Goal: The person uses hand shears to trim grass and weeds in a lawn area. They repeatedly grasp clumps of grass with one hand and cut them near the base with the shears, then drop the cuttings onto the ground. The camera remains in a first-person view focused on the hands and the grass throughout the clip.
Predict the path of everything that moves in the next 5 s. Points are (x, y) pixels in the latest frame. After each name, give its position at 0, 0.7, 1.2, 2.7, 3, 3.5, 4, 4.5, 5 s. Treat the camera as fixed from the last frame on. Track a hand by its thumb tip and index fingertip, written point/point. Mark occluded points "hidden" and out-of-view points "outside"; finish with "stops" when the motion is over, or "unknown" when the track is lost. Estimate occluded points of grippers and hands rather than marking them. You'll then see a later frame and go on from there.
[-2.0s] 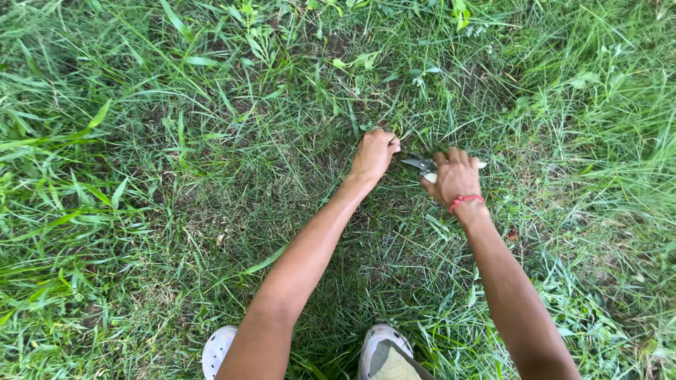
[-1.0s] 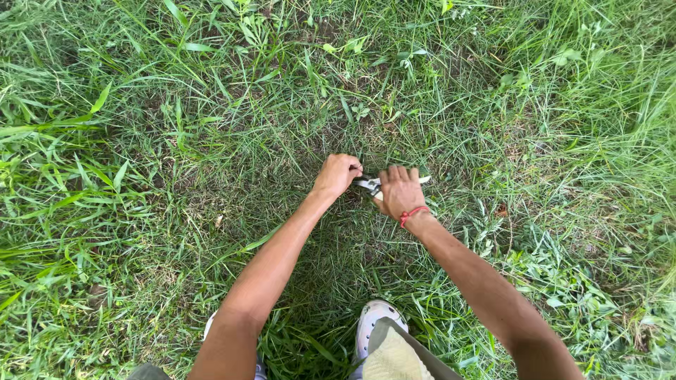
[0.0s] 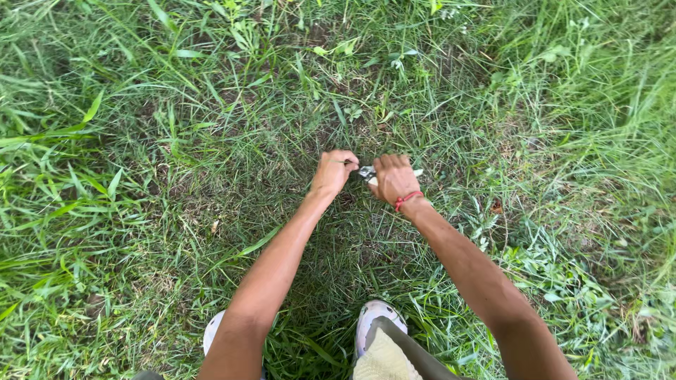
white-handled pruning shears: (372, 175) (389, 196) (557, 222) (491, 202) (479, 215) (463, 209) (453, 206) (416, 200) (433, 198)
left hand: (354, 165)/(358, 164) (384, 193)/(381, 182) (451, 160)/(460, 150) (431, 192)/(431, 184) (437, 188)/(439, 192) (429, 176)/(434, 171) (395, 211)/(411, 190) (404, 194)/(405, 190) (380, 158)/(382, 149)
right hand: (368, 185)/(380, 163) (389, 213)/(403, 174) (531, 227)/(573, 232) (480, 221)/(499, 197) (473, 239)/(489, 204) (452, 231)/(470, 201) (447, 225)/(464, 192) (419, 223)/(423, 191) (428, 221)/(441, 190)

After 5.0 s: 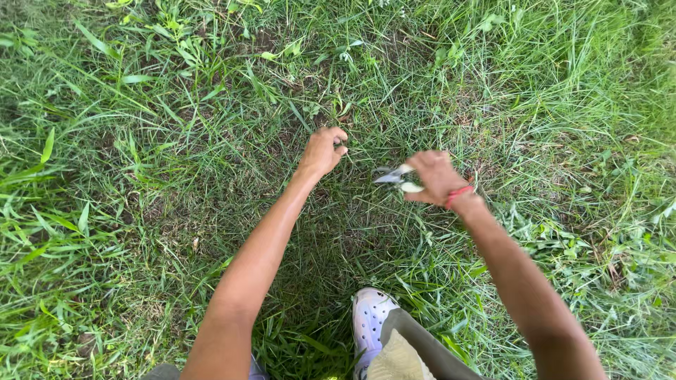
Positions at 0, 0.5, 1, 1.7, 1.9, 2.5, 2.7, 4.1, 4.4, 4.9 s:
white-handled pruning shears: (401, 178) (414, 163) (432, 132) (364, 118) (330, 152) (276, 156) (260, 132) (231, 184) (290, 175) (280, 159)
small tuft of grass: hidden hidden hidden hidden hidden (252, 79) (251, 85) (234, 152) (256, 141) (244, 105)
left hand: (346, 149)/(346, 141) (345, 137)/(346, 124) (361, 137)/(368, 134) (145, 124)/(146, 123) (180, 130)/(182, 127) (262, 105)/(257, 105) (257, 87)/(254, 89) (233, 155)/(236, 152) (253, 144)/(257, 139) (242, 117)/(241, 112)
right hand: (401, 201)/(408, 169) (403, 187)/(421, 158) (422, 149)/(447, 127) (348, 133)/(362, 110) (323, 177)/(331, 154) (265, 170)/(286, 156) (253, 147)/(274, 117) (229, 197)/(240, 174) (286, 196)/(302, 162) (274, 180)/(289, 147)

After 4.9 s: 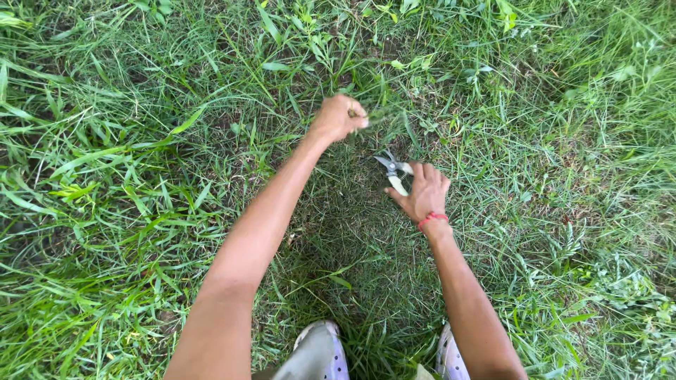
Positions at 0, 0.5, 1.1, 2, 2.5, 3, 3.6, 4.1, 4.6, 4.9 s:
white-handled pruning shears: (396, 173) (420, 200) (417, 162) (410, 150) (409, 163) (399, 169) (345, 184) (323, 175) (316, 195) (322, 202)
small tuft of grass: (370, 114) (397, 126) (413, 137) (383, 101) (379, 84) (650, 165) hidden hidden hidden hidden
bunch of grass blades: hidden hidden hidden hidden hidden hidden hidden (303, 157) (293, 152) (241, 161)
left hand: (365, 126)/(364, 120) (394, 143)/(395, 138) (413, 146)/(411, 147) (390, 127)/(390, 120) (392, 112)/(403, 96) (599, 204)/(640, 137) (276, 198)/(266, 179) (312, 165)/(310, 156) (301, 161)/(296, 155) (241, 169)/(238, 165)
right hand: (386, 193)/(409, 164) (408, 217)/(437, 190) (411, 181)/(432, 157) (399, 169)/(425, 140) (399, 182)/(424, 156) (391, 186)/(414, 167) (344, 204)/(354, 165) (322, 194)/(329, 167) (318, 215)/(325, 185) (325, 223)/(329, 187)

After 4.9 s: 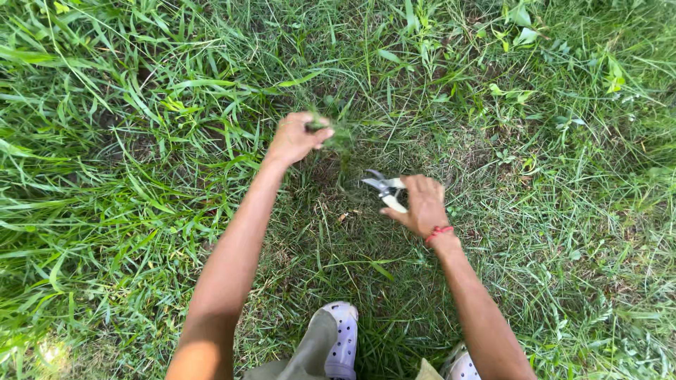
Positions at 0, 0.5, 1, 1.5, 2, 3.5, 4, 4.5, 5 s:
white-handled pruning shears: (389, 191) (368, 180) (342, 182) (354, 161) (324, 157) (396, 161) (371, 157) (355, 143) (371, 154)
bunch of grass blades: (330, 129) (355, 137) (335, 121) (344, 129) (304, 116) (345, 101) (352, 106) (358, 100) (363, 104)
left hand: (328, 135)/(325, 131) (354, 152)/(353, 141) (339, 148)/(334, 137) (337, 140)/(333, 130) (319, 133)/(302, 122) (357, 126)/(340, 120) (355, 125)/(337, 113) (354, 122)/(343, 105) (362, 125)/(348, 120)
right hand: (384, 211)/(400, 179) (368, 196)/(379, 172) (341, 196)/(351, 171) (351, 178)/(366, 153) (319, 176)/(329, 149) (386, 180)/(410, 155) (366, 171)/(383, 153) (348, 158)/(365, 140) (362, 169)/(385, 149)

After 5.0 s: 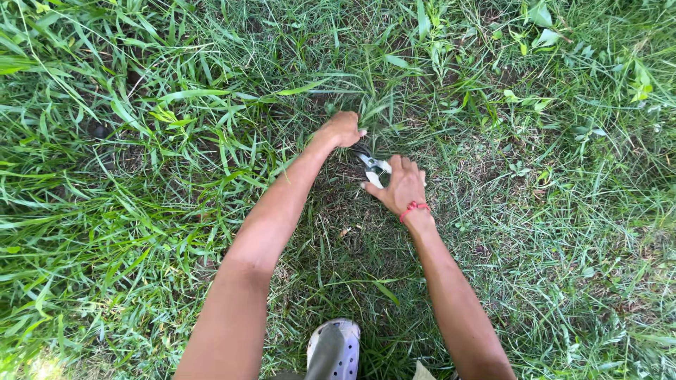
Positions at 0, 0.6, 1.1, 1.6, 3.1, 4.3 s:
white-handled pruning shears: (374, 170) (359, 157) (375, 187) (439, 185) (464, 199) (425, 185)
bunch of grass blades: (365, 112) (365, 106) (376, 109) (321, 14) (396, 128) (432, 151)
left hand: (364, 135)/(350, 128) (354, 132)/(348, 119) (375, 132)/(363, 130) (341, 10)/(330, 2) (394, 153)/(383, 139) (416, 167)/(414, 151)
right hand: (365, 187)/(389, 165) (346, 171)/(373, 153) (367, 202)/(391, 182) (422, 197)/(455, 182) (451, 218)/(476, 188) (419, 199)/(439, 175)

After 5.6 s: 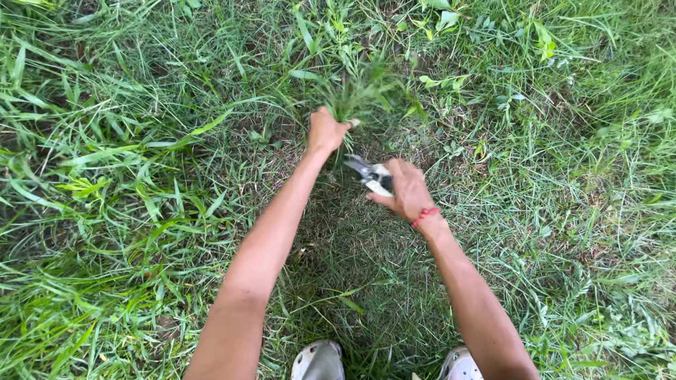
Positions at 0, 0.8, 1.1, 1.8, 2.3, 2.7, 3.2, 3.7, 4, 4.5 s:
white-handled pruning shears: (374, 178) (384, 183) (393, 174) (368, 147) (337, 160) (316, 141) (322, 124) (329, 153) (311, 159) (292, 156)
bunch of grass blades: (353, 99) (394, 91) (613, 270) hidden hidden hidden hidden hidden hidden hidden
bunch of long grass blades: hidden hidden hidden (364, 100) (331, 104) (298, 96) (311, 90) (279, 93) (281, 109) (255, 109)
left hand: (350, 124)/(341, 117) (417, 122)/(401, 108) (534, 233)/(554, 178) (355, 113)/(355, 108) (338, 121)/(331, 115) (307, 121)/(301, 114) (312, 110)/(303, 100) (288, 117)/(283, 113) (294, 141)/(286, 134) (275, 140)/(257, 138)
right hand: (371, 194)/(389, 165) (371, 197)/(399, 175) (376, 192)/(411, 170) (363, 165)/(381, 143) (334, 173)/(345, 143) (315, 161)/(330, 131) (319, 147)/(337, 115) (327, 176)/(339, 139) (310, 175)/(320, 151) (294, 178)/(304, 144)

